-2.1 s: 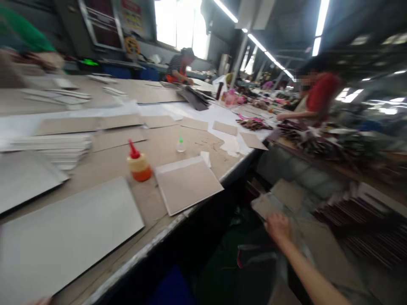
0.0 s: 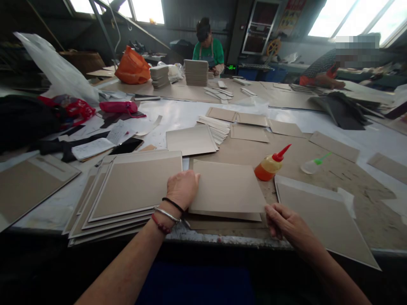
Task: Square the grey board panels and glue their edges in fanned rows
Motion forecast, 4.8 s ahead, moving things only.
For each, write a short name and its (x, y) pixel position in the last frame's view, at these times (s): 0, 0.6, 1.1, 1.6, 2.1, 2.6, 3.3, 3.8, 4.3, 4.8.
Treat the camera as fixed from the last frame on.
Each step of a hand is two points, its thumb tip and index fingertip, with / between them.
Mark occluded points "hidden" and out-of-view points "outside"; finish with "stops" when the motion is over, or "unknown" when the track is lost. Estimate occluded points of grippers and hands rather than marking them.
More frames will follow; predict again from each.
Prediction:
left hand: (198, 175)/(192, 182) (200, 179)/(196, 186) (195, 225)/(202, 213) (191, 230)/(199, 216) (192, 229)/(199, 217) (193, 231)/(202, 215) (193, 232)/(202, 215) (191, 231)/(199, 217) stops
right hand: (265, 206)/(271, 224) (259, 210)/(263, 224) (258, 211)/(263, 225) (257, 212)/(265, 226) (258, 213)/(262, 225) stops

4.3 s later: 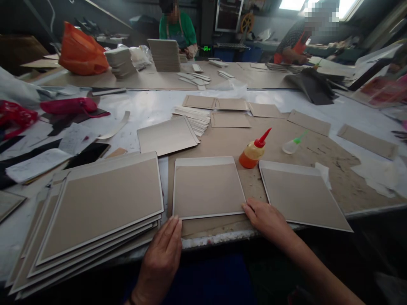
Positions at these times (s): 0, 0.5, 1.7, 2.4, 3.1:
left hand: (178, 239)/(185, 223) (176, 239)/(184, 224) (189, 235)/(189, 216) (187, 230)/(191, 212) (198, 231)/(201, 212)

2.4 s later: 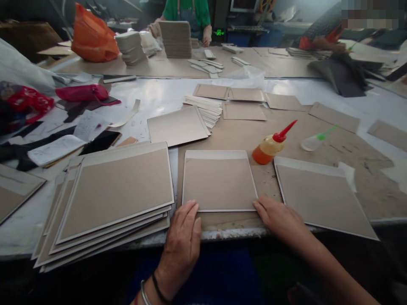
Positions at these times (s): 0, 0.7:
left hand: (198, 224)/(203, 206) (209, 225)/(212, 206)

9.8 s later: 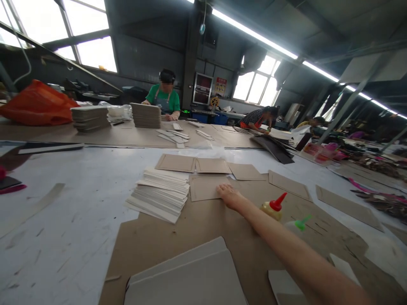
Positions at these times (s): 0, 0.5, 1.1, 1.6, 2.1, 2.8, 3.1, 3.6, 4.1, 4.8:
brown paper sheet: (209, 187) (210, 183) outside outside outside outside outside outside outside outside
right hand: (224, 196)/(217, 190) (225, 191)/(221, 191) outside (207, 283)/(206, 283) (196, 288)/(198, 284) (194, 294)/(195, 284) (195, 296)/(195, 284) (196, 293)/(196, 286) stops

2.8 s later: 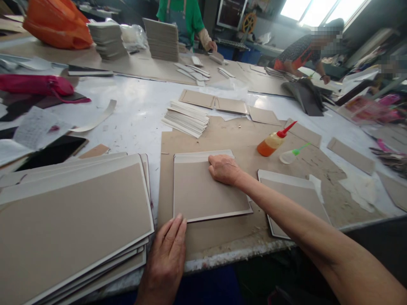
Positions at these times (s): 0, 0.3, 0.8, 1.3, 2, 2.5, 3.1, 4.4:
left hand: (180, 243)/(190, 222) (181, 242)/(189, 223) (181, 242)/(189, 221) (182, 242)/(191, 223) (183, 239)/(190, 221) (197, 243)/(192, 217) (194, 241)/(192, 218) (196, 237)/(194, 217)
right hand: (212, 166)/(212, 165) (212, 167)/(212, 165) (213, 167)/(212, 166) (213, 168)/(212, 166) (214, 168)/(212, 166) (214, 168)/(213, 167) (215, 168)/(213, 167) (246, 189)/(244, 201)

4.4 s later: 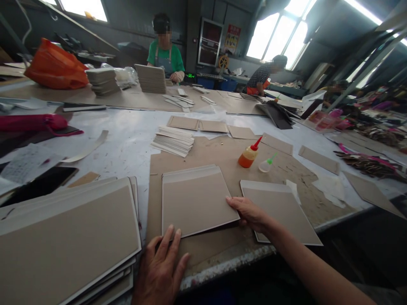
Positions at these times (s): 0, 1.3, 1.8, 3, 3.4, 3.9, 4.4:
brown paper sheet: (197, 204) (196, 211) (200, 213) (208, 242) (210, 242) (206, 244) (188, 253)
light grey board panel: (197, 201) (196, 207) (200, 209) (207, 235) (209, 235) (205, 237) (188, 244)
left hand: (184, 253)/(181, 231) (185, 270)/(183, 243) (169, 236)/(160, 221) (176, 255)/(170, 249) (168, 259)/(167, 262) (164, 266)/(165, 249) (149, 274)/(149, 258)
right hand: (226, 198)/(228, 210) (191, 211)/(192, 189) (231, 201)/(231, 193) (247, 224)/(239, 213) (243, 229)/(238, 217) (241, 227)/(234, 214) (231, 225)/(224, 212)

